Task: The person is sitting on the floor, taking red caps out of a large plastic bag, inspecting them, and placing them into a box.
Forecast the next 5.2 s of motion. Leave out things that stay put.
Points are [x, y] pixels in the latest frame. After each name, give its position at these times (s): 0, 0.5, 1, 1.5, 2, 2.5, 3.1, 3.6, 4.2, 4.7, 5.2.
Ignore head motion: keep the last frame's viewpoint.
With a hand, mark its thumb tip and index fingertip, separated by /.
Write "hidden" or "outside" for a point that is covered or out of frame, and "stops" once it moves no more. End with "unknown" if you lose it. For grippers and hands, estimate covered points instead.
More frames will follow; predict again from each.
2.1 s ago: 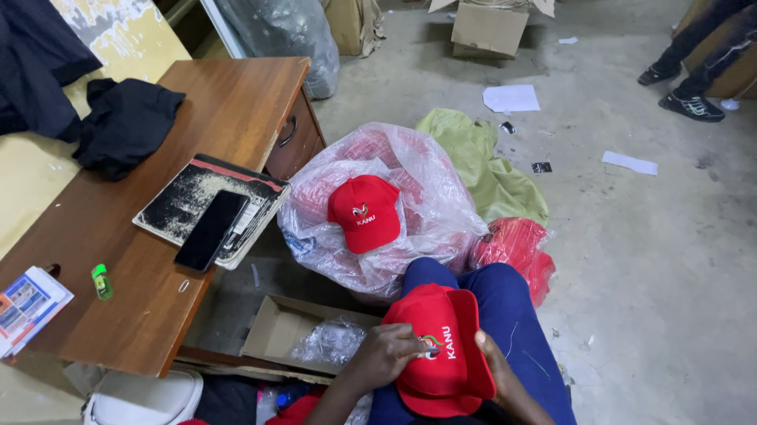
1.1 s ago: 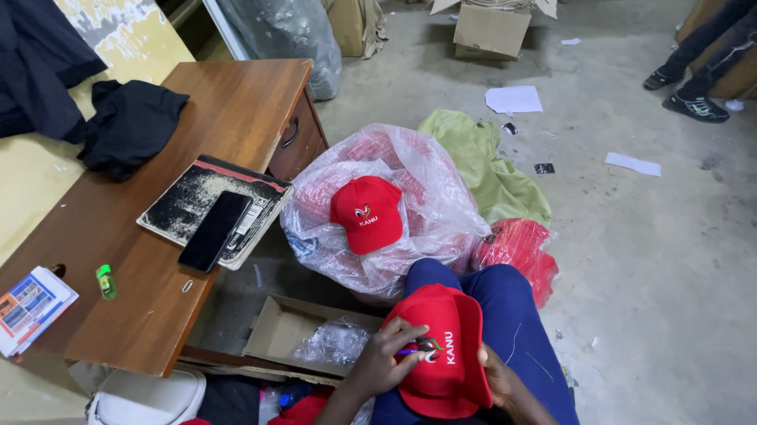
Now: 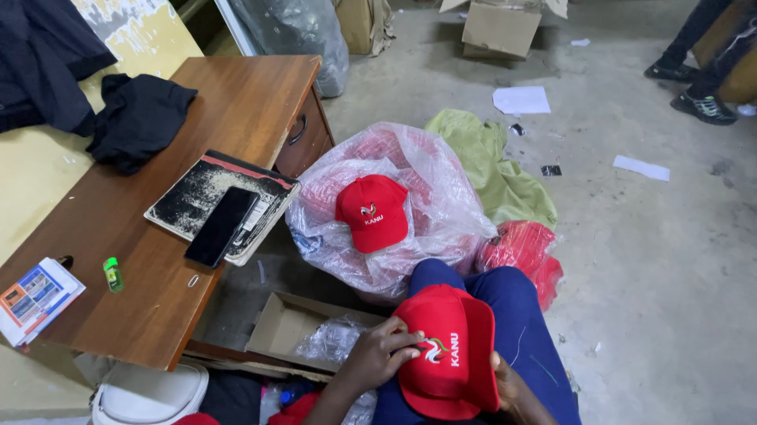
small purple thread snips: [419, 341] [420, 342] [422, 341] [415, 347] [431, 352] [433, 347] stops
left hand: [413, 353]/[421, 340] [413, 349]/[421, 339] [418, 348]/[425, 338] [418, 354]/[421, 336] [432, 359]/[440, 343] [434, 355]/[439, 340] [436, 356]/[441, 338] [432, 353]/[439, 337] [437, 359]/[440, 345] stops
right hand: [495, 355]/[459, 346] [490, 362]/[462, 343] [497, 365]/[467, 343] [477, 358]/[459, 326] [473, 356]/[464, 328] [474, 356]/[464, 322] [474, 359]/[470, 324] [472, 360]/[466, 323] [474, 344]/[459, 325] stops

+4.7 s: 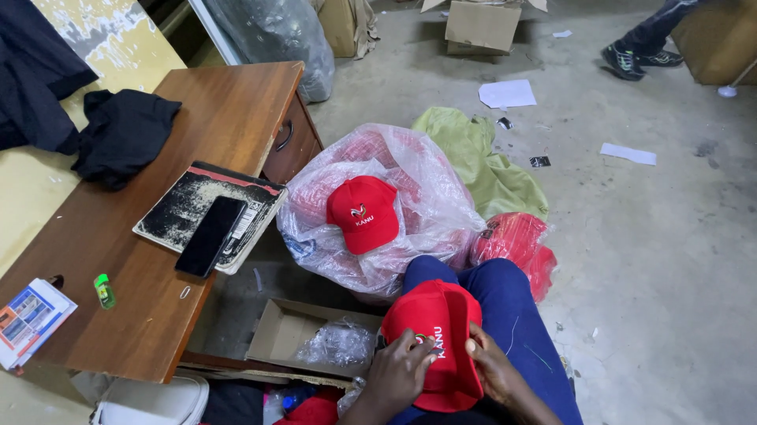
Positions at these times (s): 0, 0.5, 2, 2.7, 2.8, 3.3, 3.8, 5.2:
red KANU cap: [438, 342] [439, 343] [437, 339] [439, 342] [439, 342] [435, 340] [426, 302] [428, 249]
small purple thread snips: [429, 348] [430, 346] [437, 346] [436, 348] [437, 348] [442, 356] [448, 364] [367, 281]
left hand: [429, 356]/[434, 342] [429, 353]/[435, 342] [435, 355]/[439, 345] [436, 354]/[441, 343] [433, 353]/[439, 342] [389, 306]/[382, 278] [452, 356]/[440, 322] [384, 276]/[385, 280]
right hand: [469, 342]/[453, 325] [468, 342]/[454, 323] [470, 330]/[448, 327] [477, 332]/[454, 326] [480, 331]/[455, 328] [476, 335]/[448, 331] [465, 327]/[456, 335] [457, 300]/[453, 285]

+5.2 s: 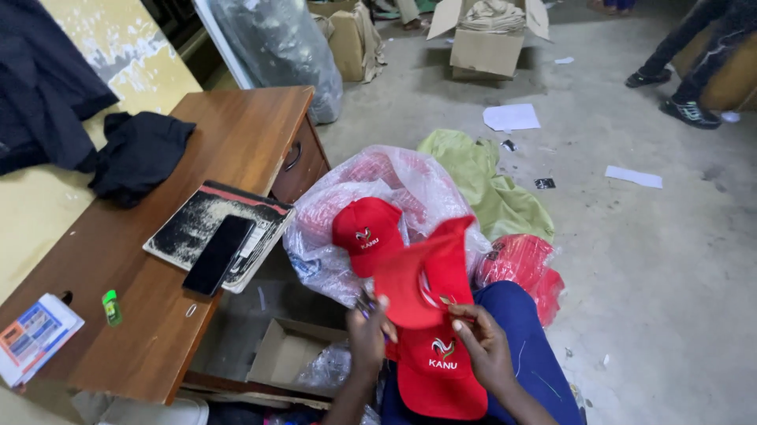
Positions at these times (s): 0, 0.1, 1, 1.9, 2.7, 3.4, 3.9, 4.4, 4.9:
red KANU cap: [426, 274] [444, 299] [452, 302] [445, 312] [431, 304] [363, 233] [359, 239] stops
red KANU cap: [440, 364] [440, 364] [440, 364] [440, 364] [440, 364] [429, 340] [425, 336] [424, 370] [422, 341]
small purple thread snips: [365, 306] [388, 328] [386, 338] [389, 351] [383, 351] hidden hidden hidden hidden
left hand: [383, 301]/[383, 304] [401, 322]/[403, 324] [403, 334]/[404, 334] [400, 345]/[403, 343] [394, 339]/[399, 335] [363, 277]/[366, 264] [387, 298]/[390, 291] [396, 340]/[391, 346] [400, 305]/[404, 322]
right hand: [456, 325]/[452, 310] [451, 320]/[455, 298] [446, 350]/[438, 334] [425, 350]/[437, 313] [445, 338]/[444, 308] [432, 370]/[431, 344] [461, 382]/[440, 363] [474, 390]/[457, 384] [462, 338]/[460, 329]

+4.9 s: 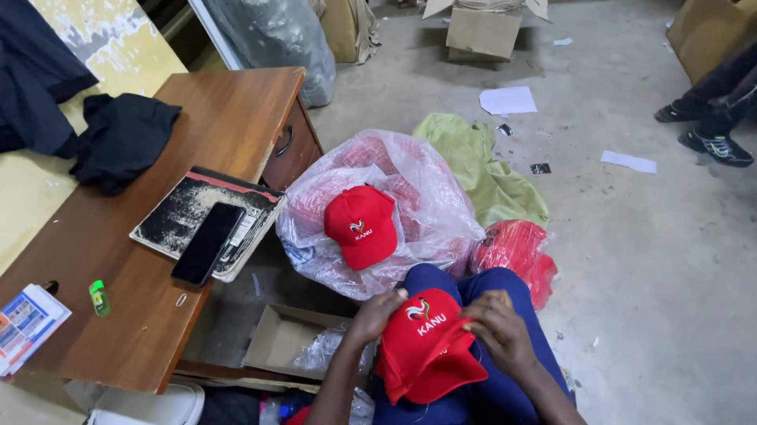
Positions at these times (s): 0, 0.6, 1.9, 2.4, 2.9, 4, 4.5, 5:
red KANU cap: [423, 331] [412, 294] [443, 293] [430, 303] [421, 290] [440, 332] [442, 350] [439, 349]
left hand: [401, 293]/[405, 310] [394, 303]/[394, 282] [410, 333]/[413, 321] [379, 326]/[386, 321] [362, 322]/[372, 313] [391, 328]/[386, 297] [402, 354]/[418, 327] [412, 350]/[415, 325]
right hand: [463, 327]/[460, 318] [476, 288]/[482, 288] [427, 343]/[437, 287] [403, 363]/[412, 311] [487, 301]/[506, 288] [479, 332]/[458, 319] [480, 355]/[452, 330] [469, 355]/[452, 324]

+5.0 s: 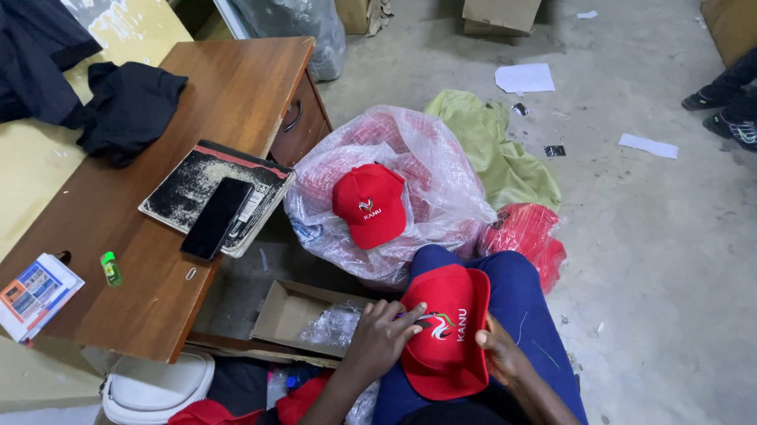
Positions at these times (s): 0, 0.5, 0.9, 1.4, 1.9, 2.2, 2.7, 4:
small purple thread snips: [414, 318] [413, 316] [416, 317] [419, 318] [420, 315] [427, 327] stops
left hand: [418, 329]/[423, 304] [417, 326]/[421, 304] [419, 326]/[422, 304] [415, 325]/[421, 304] [415, 320]/[420, 303] [425, 336]/[431, 315] [425, 336]/[433, 318] [427, 334]/[433, 323]
right hand: [476, 336]/[459, 304] [474, 341]/[457, 303] [474, 343]/[458, 304] [473, 349]/[457, 306] [474, 340]/[460, 306] [478, 321]/[457, 306] [476, 323]/[454, 308] [472, 326]/[453, 305]

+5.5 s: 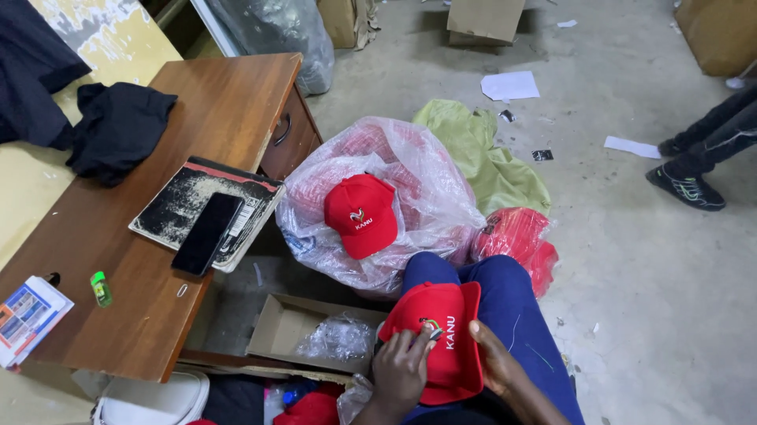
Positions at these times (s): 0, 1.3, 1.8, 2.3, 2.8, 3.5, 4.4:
right hand: [473, 325]/[450, 321] [470, 353]/[446, 330] [469, 356]/[448, 328] [472, 342]/[449, 328] [475, 332]/[453, 336] stops

